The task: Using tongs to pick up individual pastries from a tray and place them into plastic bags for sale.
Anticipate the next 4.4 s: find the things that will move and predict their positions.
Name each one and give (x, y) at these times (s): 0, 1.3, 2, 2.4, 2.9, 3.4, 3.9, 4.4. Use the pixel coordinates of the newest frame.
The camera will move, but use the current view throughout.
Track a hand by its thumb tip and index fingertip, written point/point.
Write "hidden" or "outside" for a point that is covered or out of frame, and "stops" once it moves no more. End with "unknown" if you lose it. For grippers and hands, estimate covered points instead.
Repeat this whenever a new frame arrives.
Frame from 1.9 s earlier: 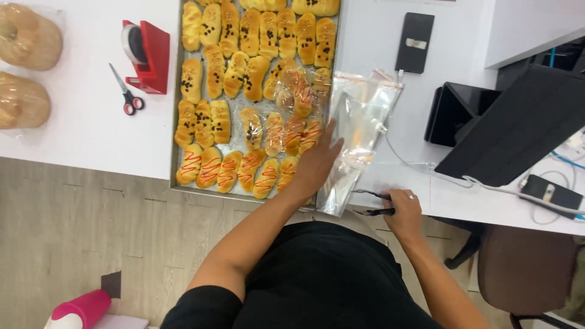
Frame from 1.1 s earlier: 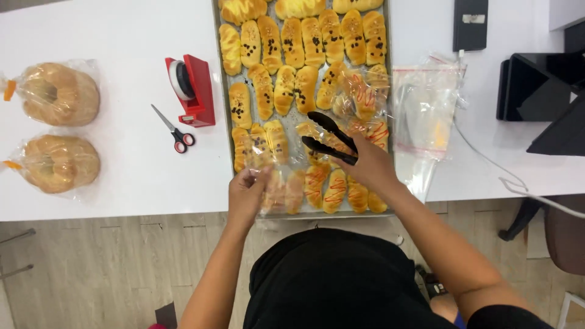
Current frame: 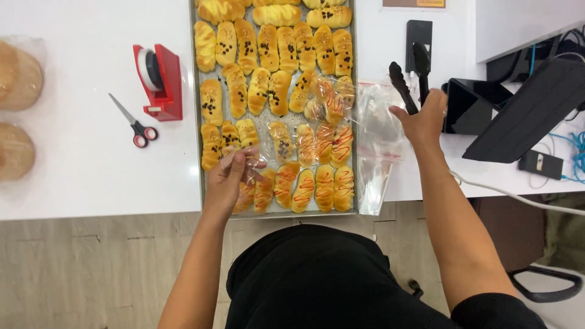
black tongs: (412, 84) (348, 171) (363, 179) (352, 167) (332, 170) (357, 148) (339, 184) (350, 185)
clear plastic bag: (256, 159) (295, 194) (312, 196) (314, 198) (311, 200) (313, 192) (302, 190) (311, 199)
left hand: (245, 150)/(257, 150) (289, 180)/(279, 180) (316, 196)/(307, 194) (311, 193)/(308, 187) (306, 198)/(302, 180) (308, 187)/(310, 177) (296, 189)/(303, 175) (301, 190)/(313, 170)
right hand: (396, 107)/(421, 101) (315, 189)/(331, 175) (318, 194)/(331, 186) (323, 199)/(335, 180) (321, 197)/(323, 184) (324, 192)/(328, 172) (342, 209)/(355, 187) (358, 209)/(374, 190)

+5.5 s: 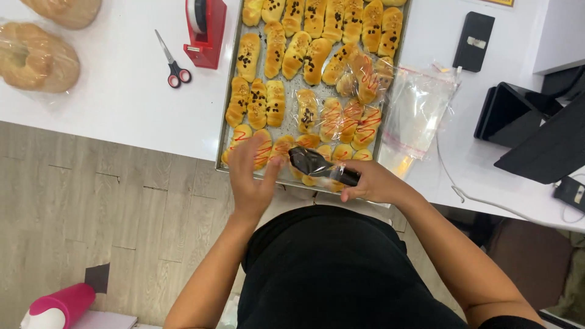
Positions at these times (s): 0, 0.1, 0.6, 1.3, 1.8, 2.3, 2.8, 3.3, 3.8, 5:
black tongs: (324, 167) (316, 167) (311, 167) (345, 159) (336, 153) (340, 147) (332, 158) (364, 139) (380, 128) (363, 124)
clear plastic bag: (313, 168) (308, 171) (302, 167) (258, 141) (247, 156) (247, 171) (249, 166) (268, 122) (287, 58) (331, 115)
pastry with red drizzle: (316, 168) (316, 168) (316, 168) (316, 168) (316, 168) (312, 165) (313, 167) (323, 125) (355, 77) (321, 115)
left hand: (291, 169)/(267, 140) (279, 144)/(275, 128) (286, 140)/(291, 138) (238, 107)/(254, 113) (216, 130)/(233, 132) (212, 153)/(229, 150) (220, 152)/(235, 147) (242, 98)/(257, 102) (258, 23)/(277, 36) (309, 84)/(322, 85)
right hand: (332, 196)/(334, 170) (327, 198)/(328, 173) (316, 193)/(323, 165) (344, 170)/(366, 154) (341, 163)/(369, 150) (352, 146)/(357, 136) (346, 161)/(348, 152) (370, 148)/(366, 140) (379, 135)/(378, 126) (376, 136)/(370, 121)

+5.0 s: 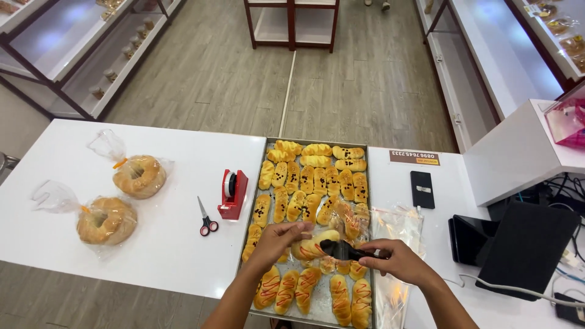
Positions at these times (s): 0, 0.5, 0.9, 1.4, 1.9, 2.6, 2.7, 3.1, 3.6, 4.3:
black tongs: (349, 251) (341, 235) (334, 250) (334, 254) (348, 253) (351, 246) (352, 244) (342, 243) (355, 258) (349, 246)
clear plastic bag: (322, 245) (316, 228) (304, 242) (300, 241) (318, 242) (317, 245) (318, 244) (312, 235) (311, 243) (312, 231)
pastry with red drizzle: (315, 246) (309, 225) (302, 239) (295, 237) (309, 237) (311, 243) (314, 244) (309, 233) (314, 243) (310, 232)
left hand: (304, 225)/(313, 225) (280, 230)/(284, 219) (282, 239)/(289, 229) (281, 235)/(287, 227) (288, 236)/(299, 233) (293, 237)/(299, 227) (301, 254)/(304, 232) (291, 247)/(294, 230) (281, 220)/(296, 223) (308, 242)/(313, 218)
right hand: (360, 260)/(354, 249) (351, 248)/(346, 240) (343, 260)/(339, 252) (341, 265)/(336, 246) (354, 270)/(355, 246) (363, 259)/(359, 244) (364, 257)/(361, 242) (354, 259)/(351, 242) (360, 272)/(360, 251) (350, 256)/(352, 236)

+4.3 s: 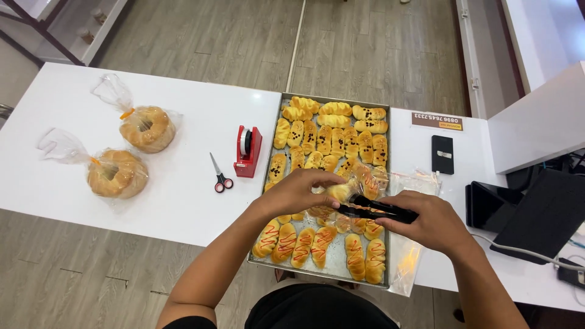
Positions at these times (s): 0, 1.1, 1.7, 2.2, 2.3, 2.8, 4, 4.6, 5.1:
black tongs: (377, 210) (380, 207) (377, 206) (391, 176) (397, 173) (386, 214) (350, 237) (397, 236) (389, 237)
clear plastic bag: (342, 195) (327, 201) (337, 193) (318, 177) (315, 184) (337, 211) (324, 234) (345, 245) (337, 244)
pastry with red drizzle: (336, 195) (320, 202) (326, 191) (314, 180) (313, 188) (336, 214) (323, 237) (342, 247) (334, 246)
left hand: (339, 205)/(342, 181) (333, 191)/(336, 184) (348, 198)/(349, 189) (319, 158)/(323, 160) (321, 160)/(322, 162) (324, 197)/(315, 190) (319, 227)/(324, 216) (329, 236)/(333, 235) (327, 226)/(330, 227)
right hand: (379, 220)/(380, 201) (386, 220)/(385, 200) (375, 215)/(376, 198) (401, 194)/(395, 191) (389, 202)/(391, 191) (365, 217)/(373, 198) (348, 244)/(348, 227) (365, 235)/(380, 224) (361, 245)/(375, 228)

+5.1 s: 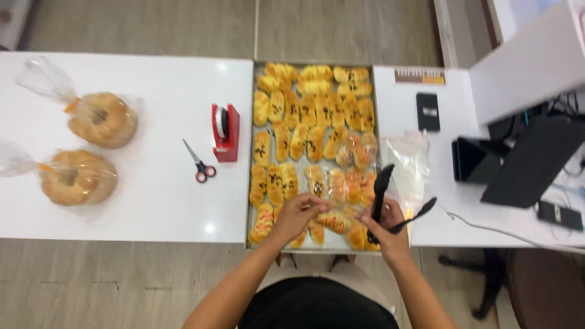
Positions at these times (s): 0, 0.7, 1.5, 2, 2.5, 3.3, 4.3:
black tongs: (390, 206) (418, 184) (351, 205) (356, 213) (400, 199) (412, 169) (369, 194)
clear plastic bag: (337, 219) (359, 206) (308, 227) (329, 227) (320, 205) (338, 149) (338, 149)
pastry with red drizzle: (335, 222) (357, 209) (306, 230) (327, 230) (319, 209) (338, 150) (338, 150)
left hand: (327, 204)/(329, 204) (367, 219)/(371, 216) (305, 217)/(310, 221) (327, 220)/(326, 222) (330, 197)/(328, 207) (360, 154)/(343, 140) (333, 194)/(329, 186)
right hand: (363, 217)/(375, 199) (398, 209)/(400, 188) (330, 225)/(342, 193) (342, 232)/(349, 218) (392, 215)/(394, 206) (418, 185)/(419, 174) (342, 204)/(347, 193)

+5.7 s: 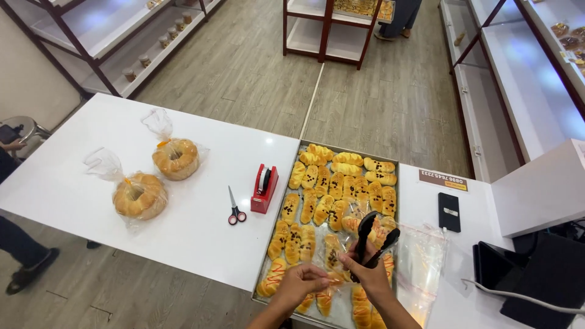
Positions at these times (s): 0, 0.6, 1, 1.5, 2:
black tongs: (372, 243) (420, 251) (404, 284) (422, 275) (392, 290)
clear plastic bag: (339, 272) (373, 267) (376, 292) (392, 304) (379, 304)
left hand: (330, 280)/(329, 277) (356, 276)/(352, 273) (365, 290)/(358, 287) (376, 299)/(370, 295) (375, 307)/(370, 309)
right hand: (340, 258)/(349, 251) (401, 275)/(400, 259) (395, 308)/(401, 308) (410, 298)/(418, 289) (385, 300)/(390, 295)

